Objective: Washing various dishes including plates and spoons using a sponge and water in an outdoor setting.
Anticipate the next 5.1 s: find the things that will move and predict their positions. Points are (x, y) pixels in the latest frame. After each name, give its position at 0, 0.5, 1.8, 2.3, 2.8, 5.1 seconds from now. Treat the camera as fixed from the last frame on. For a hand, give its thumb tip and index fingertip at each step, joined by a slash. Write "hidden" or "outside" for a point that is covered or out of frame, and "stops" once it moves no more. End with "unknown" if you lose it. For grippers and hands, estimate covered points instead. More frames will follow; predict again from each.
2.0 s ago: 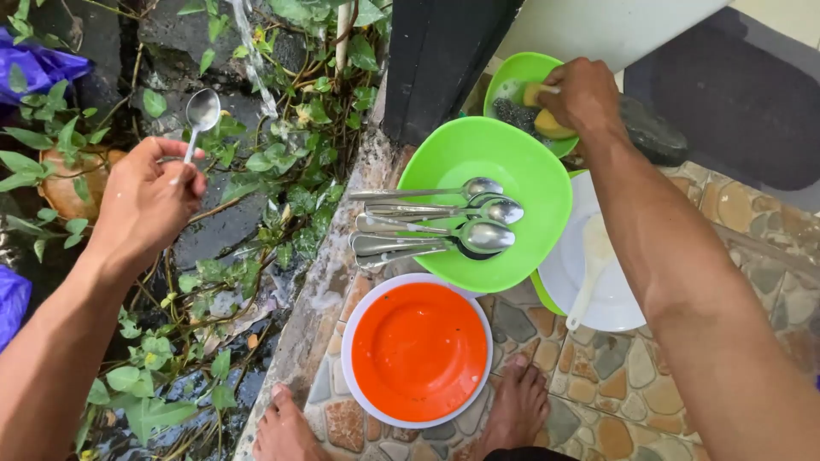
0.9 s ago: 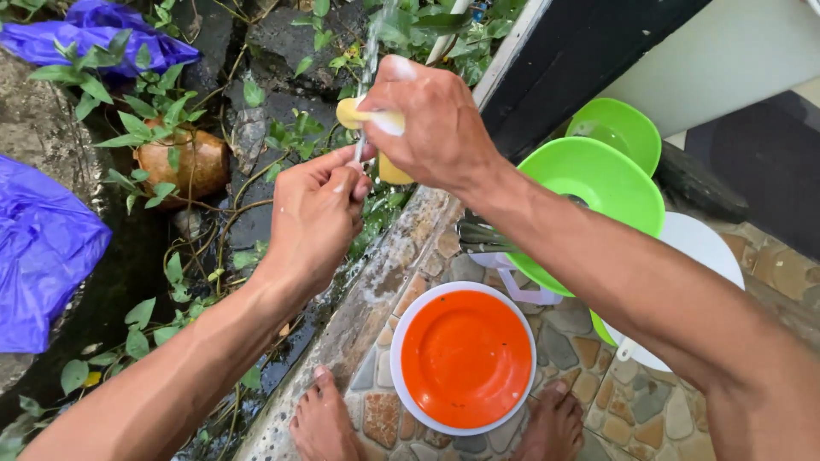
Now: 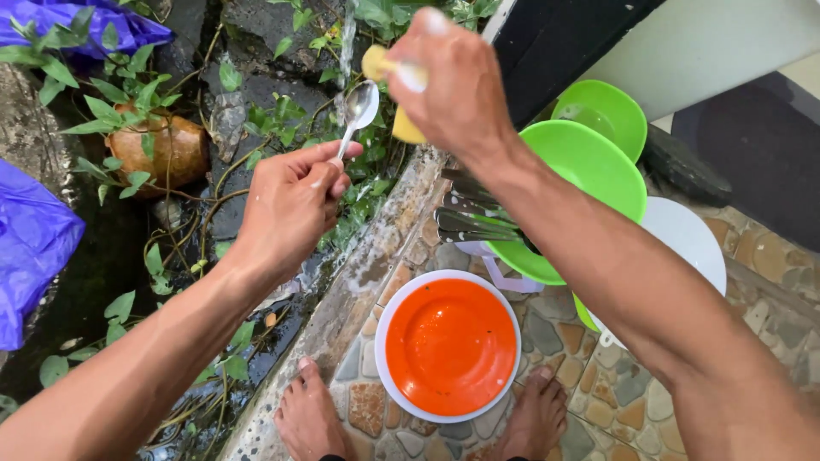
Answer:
long metal teaspoon: (350, 131) (371, 138) hidden (349, 146) (347, 67) (465, 440)
yellow sponge: (395, 92) (416, 113) (363, 136) (385, 135) (501, 145) hidden
left hand: (334, 163)/(365, 149) (359, 165)/(385, 154) (349, 148)/(378, 196) (334, 161)/(347, 143) (227, 8)/(251, 8) (443, 422)/(437, 427)
right hand: (390, 64)/(388, 55) (392, 87)/(396, 62) (367, 143)/(379, 136) (381, 141)/(386, 117) (474, 138)/(478, 107) unknown

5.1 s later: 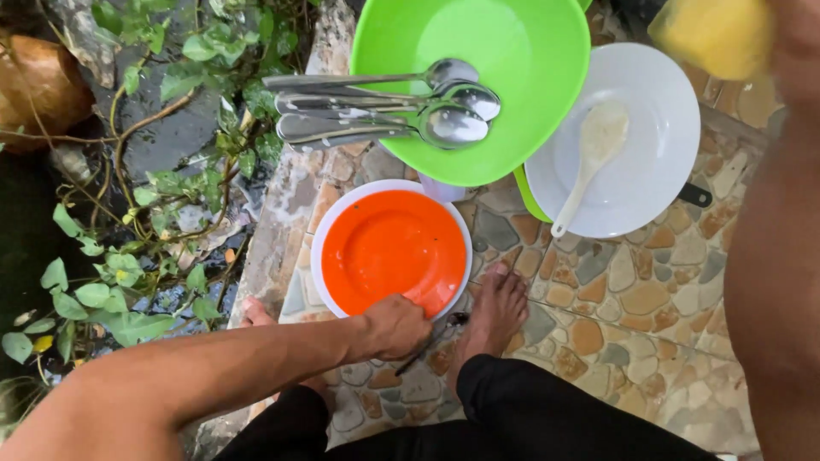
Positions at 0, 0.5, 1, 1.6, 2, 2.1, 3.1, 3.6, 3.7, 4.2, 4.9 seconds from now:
long metal teaspoon: (432, 343) (451, 327) (445, 276) (421, 72) (439, 125) (439, 125) (439, 125) (471, 113) (495, 114) (623, 273) (607, 325)
yellow sponge: hidden hidden (715, 39) outside (668, 115) (642, 158) (565, 186) (594, 178) (610, 183) (683, 361) (611, 388)
green plastic bowl: (469, 70) (469, 70) (469, 70) (469, 70) (469, 70) (469, 70) (475, 63) (485, 46) (510, 46) (638, 258) (607, 315)
bunch of metal spoons: (391, 109) (391, 109) (391, 109) (391, 109) (391, 109) (391, 109) (419, 157) (426, 135) (441, 133) (583, 289) (585, 303)
left hand: (408, 332)/(404, 336) (436, 356)/(437, 368) (425, 367)/(409, 361) (393, 118)/(377, 87) (369, 73)/(345, 66) (368, 49)/(332, 31) (369, 4)/(348, 49) (368, 3)/(347, 63) (378, 7)/(354, 76) (557, 246)/(503, 233) (356, 227)/(348, 209)

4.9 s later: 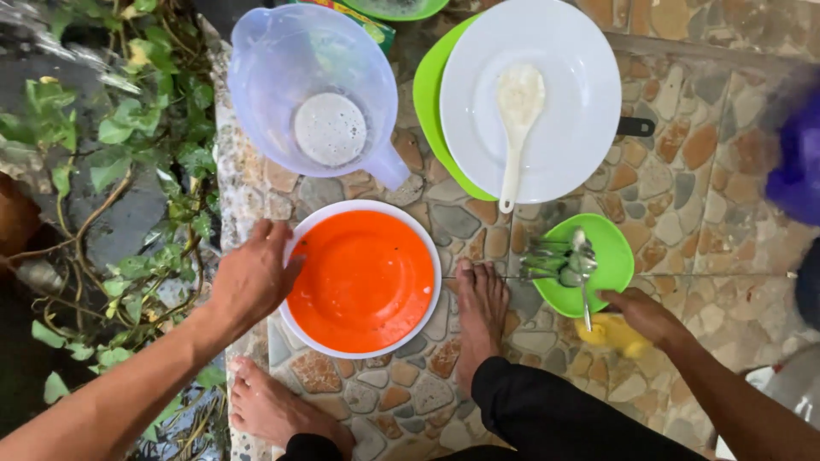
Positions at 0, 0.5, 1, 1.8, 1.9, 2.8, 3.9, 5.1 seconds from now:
long metal teaspoon: (583, 275) (577, 256) stops
yellow sponge: (612, 334) (728, 303) (719, 183) (682, 42) outside outside outside outside
orange plastic plate: (360, 280) (355, 287) outside outside outside outside outside outside
left hand: (302, 255)/(291, 239) (283, 270)/(286, 270) outside outside outside outside outside (8, 52)/(18, 41)
right hand: (599, 292)/(591, 295) (509, 284)/(517, 265) (461, 273)/(468, 252) (497, 221)/(503, 193) (598, 12)/outside outside outside outside

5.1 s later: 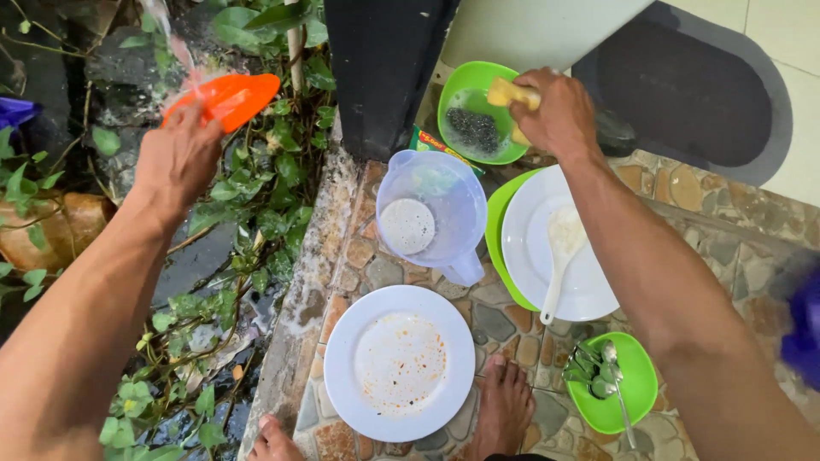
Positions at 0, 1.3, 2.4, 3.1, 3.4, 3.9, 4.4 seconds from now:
yellow sponge: (515, 100) (149, 241) (169, 282) (235, 243) (231, 252) (225, 284) (209, 242)
orange plastic plate: (224, 102) (139, 282) (160, 287) (163, 297) (145, 297) (128, 286) (113, 283)
left hand: (201, 137)/(208, 130) (37, 357)/(74, 295) (117, 329)/(134, 313) (124, 348)/(144, 366) (107, 350)/(130, 370) (91, 342)/(118, 361) (92, 347)/(116, 362)
right hand: (514, 103)/(515, 82) (147, 249)/(145, 224) (186, 289)/(178, 285) (244, 255)/(233, 249) (240, 264)/(232, 257) (226, 278)/(219, 272) (215, 258)/(206, 249)

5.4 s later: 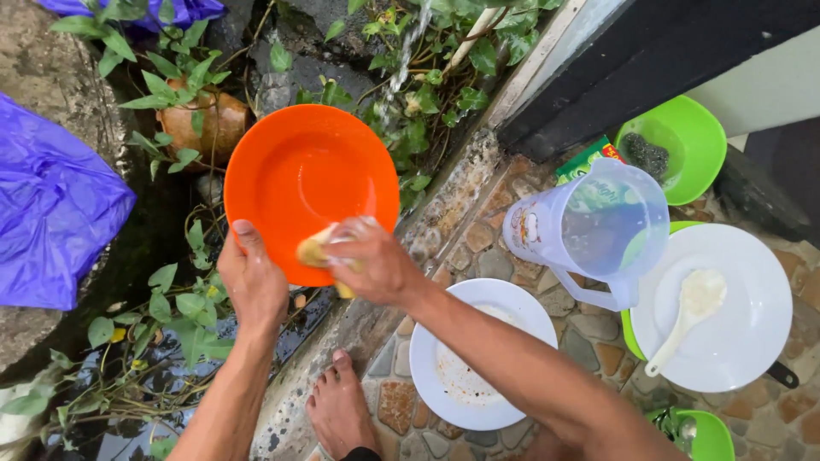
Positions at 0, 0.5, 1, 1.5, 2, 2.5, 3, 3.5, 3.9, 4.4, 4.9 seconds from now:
yellow sponge: (323, 255) (355, 236) (361, 227) (353, 171) (368, 164) (306, 223) (290, 258) (306, 243) (315, 239) (320, 175) (363, 183)
orange plastic plate: (311, 195) (316, 201) (315, 182) (381, 253) (365, 251) (374, 267) (296, 201) (301, 202) (320, 211) (341, 221) (317, 210)
left hand: (242, 229)/(282, 246) (247, 222)/(283, 239) (264, 218)/(292, 231) (340, 260)/(340, 269) (334, 262)/(339, 260) (342, 277)/(344, 254) (238, 223)/(261, 209) (238, 222)/(264, 230) (265, 217)/(282, 223) (293, 244)/(302, 248) (282, 248)/(289, 254)
right hand: (330, 254)/(323, 246) (354, 246)/(349, 241) (361, 241)/(355, 235) (332, 182)/(337, 176) (354, 175)/(358, 174) (315, 199)/(321, 182) (297, 265)/(289, 246) (325, 259)/(301, 245) (324, 286)/(306, 249) (331, 203)/(316, 169) (364, 200)/(354, 178)

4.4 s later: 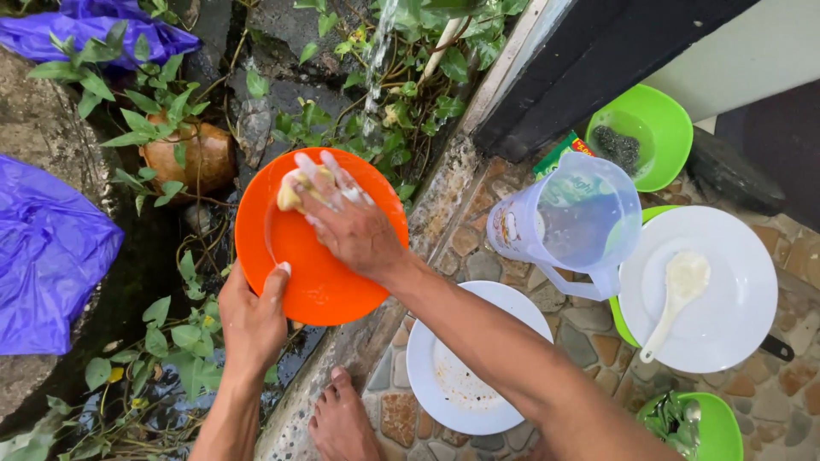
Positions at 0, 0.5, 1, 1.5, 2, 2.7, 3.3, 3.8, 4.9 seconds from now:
yellow sponge: (296, 192) (341, 196) (337, 183) (343, 185) (288, 270) (413, 176) (297, 250) (294, 256) (299, 215)
orange plastic plate: (322, 236) (297, 227) (319, 236) (325, 236) (283, 225) (317, 224) (329, 255) stops
left hand: (275, 263)/(284, 267) (265, 268)/(272, 273) (283, 274)/(287, 276) (293, 275)/(295, 288) (221, 248)/(252, 257) (237, 207)/(267, 215) (254, 248)/(288, 279) (242, 247)/(286, 273) (248, 242)/(272, 271)
right hand: (310, 218)/(292, 186) (343, 212)/(331, 192) (342, 191)/(333, 168) (346, 191)/(341, 185) (292, 301)/(272, 269) (423, 155)/(402, 161) (277, 233)/(272, 209) (269, 230)/(264, 232) (275, 237)/(264, 221)

